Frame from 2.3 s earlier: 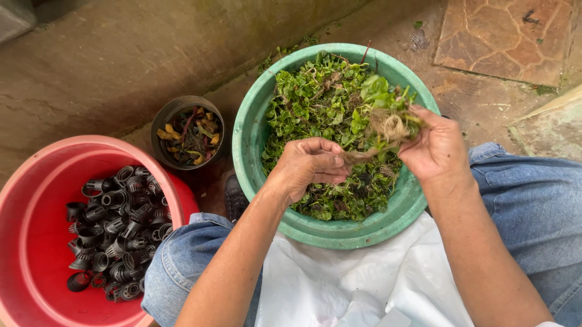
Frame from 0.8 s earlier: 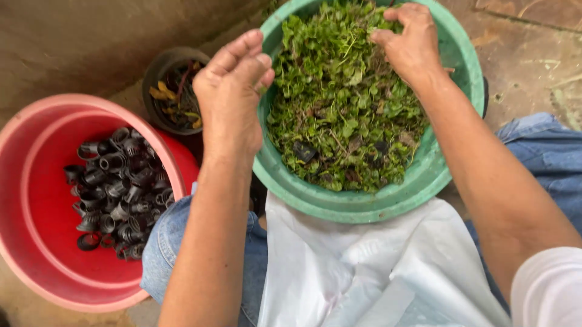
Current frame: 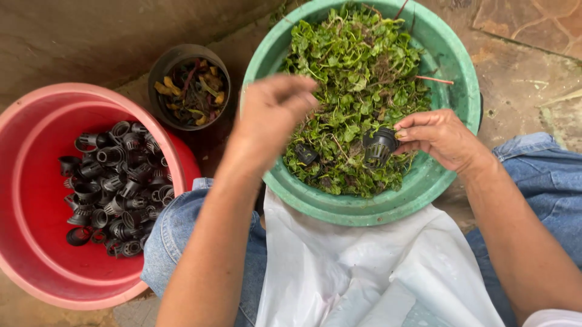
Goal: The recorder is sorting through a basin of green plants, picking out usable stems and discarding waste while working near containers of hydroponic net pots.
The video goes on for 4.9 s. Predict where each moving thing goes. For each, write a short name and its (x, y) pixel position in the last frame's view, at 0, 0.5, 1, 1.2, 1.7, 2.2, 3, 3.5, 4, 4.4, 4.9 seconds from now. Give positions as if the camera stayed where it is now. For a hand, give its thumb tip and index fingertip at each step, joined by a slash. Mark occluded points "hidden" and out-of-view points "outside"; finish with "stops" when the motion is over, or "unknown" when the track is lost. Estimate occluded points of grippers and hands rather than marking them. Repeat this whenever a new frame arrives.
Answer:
black plastic net pot: (380, 144) (378, 132) (388, 114) (377, 121) (392, 107) (366, 95) (379, 109) (392, 118) (394, 128) (392, 136) (376, 137)
left hand: (312, 99)/(314, 84) (348, 149)/(358, 109) (350, 137)/(357, 102) (347, 141)/(359, 104) (352, 105)/(365, 103) (315, 74)/(350, 85) (337, 100)/(354, 91) (357, 114)/(362, 94) (362, 129)/(367, 109) (365, 134)/(367, 117) (360, 157)/(372, 102)
right hand: (404, 133)/(396, 130) (433, 82)/(422, 81) (389, 102)/(396, 100) (429, 69)/(437, 75) (409, 104)/(407, 92) (411, 103)/(415, 74) (407, 131)/(415, 123) (393, 111)/(397, 100) (437, 119)/(437, 88) (407, 120)/(413, 124) (403, 129)/(404, 97)

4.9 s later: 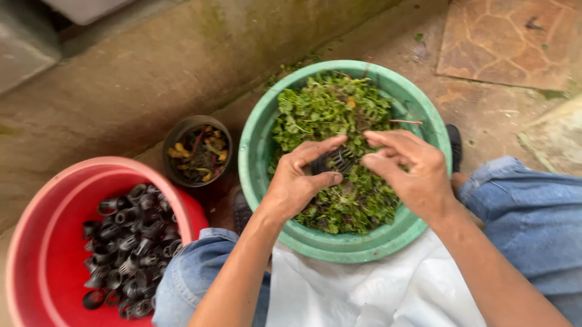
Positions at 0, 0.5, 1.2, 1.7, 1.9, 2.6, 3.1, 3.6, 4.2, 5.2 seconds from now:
black plastic net pot: (333, 162) (422, 161) (340, 159) (343, 165) (340, 164) (203, 183) hidden hidden hidden hidden
black plastic net pot: (307, 195) (307, 195) (307, 195) (307, 195) (307, 195) (307, 195) (307, 195) (307, 195) (333, 162) (373, 160)
left hand: (341, 184)/(344, 137) (328, 155)/(321, 126) (324, 142)/(346, 134) (329, 147)/(352, 140) (324, 148)/(347, 138) (288, 131)/(256, 113) (186, 128)/(190, 129) (263, 130)/(262, 119) (265, 117)/(264, 105) (330, 145)/(337, 136)
right hand: (374, 157)/(370, 131) (430, 160)/(437, 157) (379, 180)/(378, 153) (368, 173)/(363, 147) (399, 175)/(395, 169) (228, 174)/(218, 148) (320, 189)/(318, 186) (313, 186)/(311, 184) (345, 168)/(344, 162) (392, 152)/(381, 155)

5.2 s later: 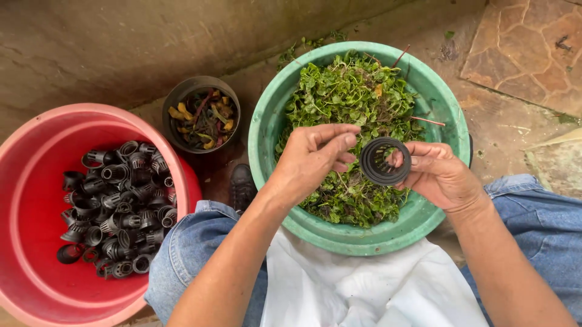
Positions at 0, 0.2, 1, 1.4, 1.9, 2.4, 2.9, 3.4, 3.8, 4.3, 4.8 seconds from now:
black plastic net pot: (386, 161) (385, 160) (372, 159) (360, 154) (360, 152) (364, 161) (365, 152) (407, 138) (437, 149) (379, 143) (242, 163)
left hand: (352, 139)/(359, 130) (361, 145)/(364, 133) (350, 135)/(352, 148) (347, 141)/(343, 125) (345, 137)/(342, 126) (352, 149)/(346, 136) (347, 140)/(344, 128) (368, 151)/(372, 123) (326, 124)/(327, 110) (355, 149)/(353, 128) (306, 128)/(307, 100)
right hand: (413, 156)/(398, 157) (414, 157)/(398, 157) (392, 176)/(396, 161) (380, 165)/(389, 139) (418, 140)/(421, 143) (433, 130)/(439, 123) (402, 147)/(408, 123) (428, 149)/(427, 144) (444, 153)/(445, 151) (407, 139)/(404, 137) (262, 165)/(259, 153)

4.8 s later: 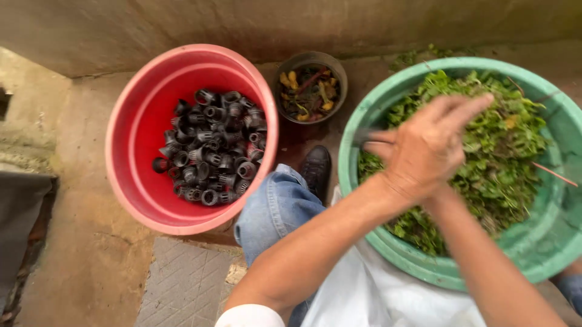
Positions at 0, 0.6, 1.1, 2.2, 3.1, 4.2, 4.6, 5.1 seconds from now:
black plastic net pot: (364, 137) (209, 174) stops
black plastic net pot: hidden hidden hidden (502, 212) (536, 230) (522, 228) (547, 220) (551, 189)
seedling with yellow-brown root plug: hidden hidden (445, 205) (532, 219) (512, 213) hidden hidden (578, 253)
left hand: (457, 129)/(483, 100) (442, 91)/(436, 52) (452, 89)/(452, 63) (511, 232)/(542, 198) (497, 204)/(502, 191) (503, 247)/(536, 201) (522, 241)/(541, 203) (531, 185)/(546, 170)
right hand: (372, 148)/(372, 136) (410, 234)/(403, 195) (456, 205)/(448, 193) (534, 214)/(521, 216) (560, 239)/(546, 220) (561, 246)/(549, 222) (573, 242)/outside outside

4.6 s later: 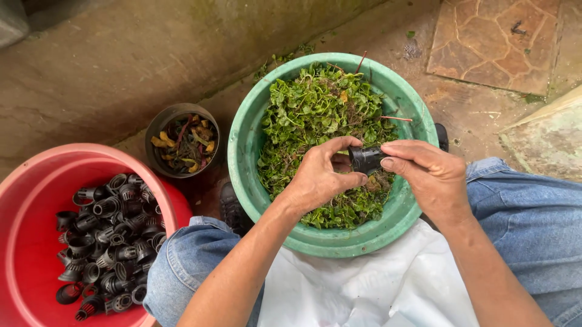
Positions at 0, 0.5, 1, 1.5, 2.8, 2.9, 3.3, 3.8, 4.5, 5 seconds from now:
black plastic net pot: (367, 159) (345, 141) (339, 152) (310, 122) (329, 126) (329, 126) (321, 126) (325, 133) (315, 143) (339, 153)
left hand: (364, 184)/(361, 148) (328, 149)/(339, 128) (341, 155)/(345, 146) (300, 120)/(314, 124) (317, 116)/(333, 118) (317, 115)/(334, 118) (302, 115)/(319, 117) (309, 129)/(328, 126) (303, 118)/(317, 128) (343, 154)/(349, 127)
right hand: (387, 164)/(386, 149) (419, 119)/(418, 103) (361, 120)/(353, 116) (357, 120)/(350, 108) (352, 120)/(357, 120) (353, 121)/(360, 122) (398, 47)/(401, 59) (352, 134)/(347, 112) (373, 86)/(373, 88) (366, 119)/(356, 104)

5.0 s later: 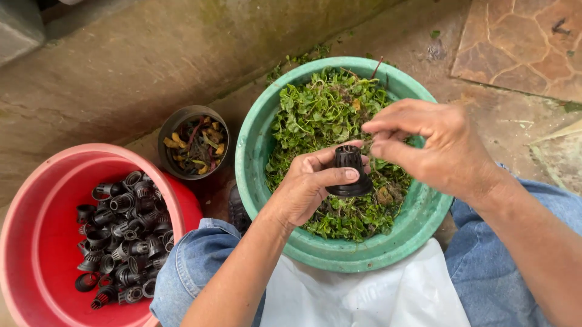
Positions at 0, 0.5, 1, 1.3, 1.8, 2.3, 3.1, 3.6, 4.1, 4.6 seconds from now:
black plastic net pot: (349, 172) (345, 179) (334, 169) (315, 167) (323, 160) (249, 169) hidden hidden hidden hidden
seedling with yellow-brown root plug: (385, 194) (385, 194) (385, 194) (385, 194) (385, 194) (385, 194) (393, 185) (397, 182) (369, 179) (372, 173)
left hand: (353, 175)/(362, 145) (359, 202)/(368, 153) (335, 179)/(339, 136) (299, 151)/(331, 134) (320, 149)/(326, 122) (240, 154)/(244, 141) (281, 163)/(264, 142) (356, 200)/(359, 183) (363, 177)/(371, 176) (368, 177)/(372, 172)
right hand: (380, 141)/(370, 124) (407, 103)/(405, 103) (391, 127)/(386, 113) (413, 105)/(401, 96) (340, 165)/(339, 164) (372, 96)/(378, 102) (389, 184)/(395, 181) (396, 170)/(393, 174) (383, 182)/(375, 170) (385, 182)/(384, 173)

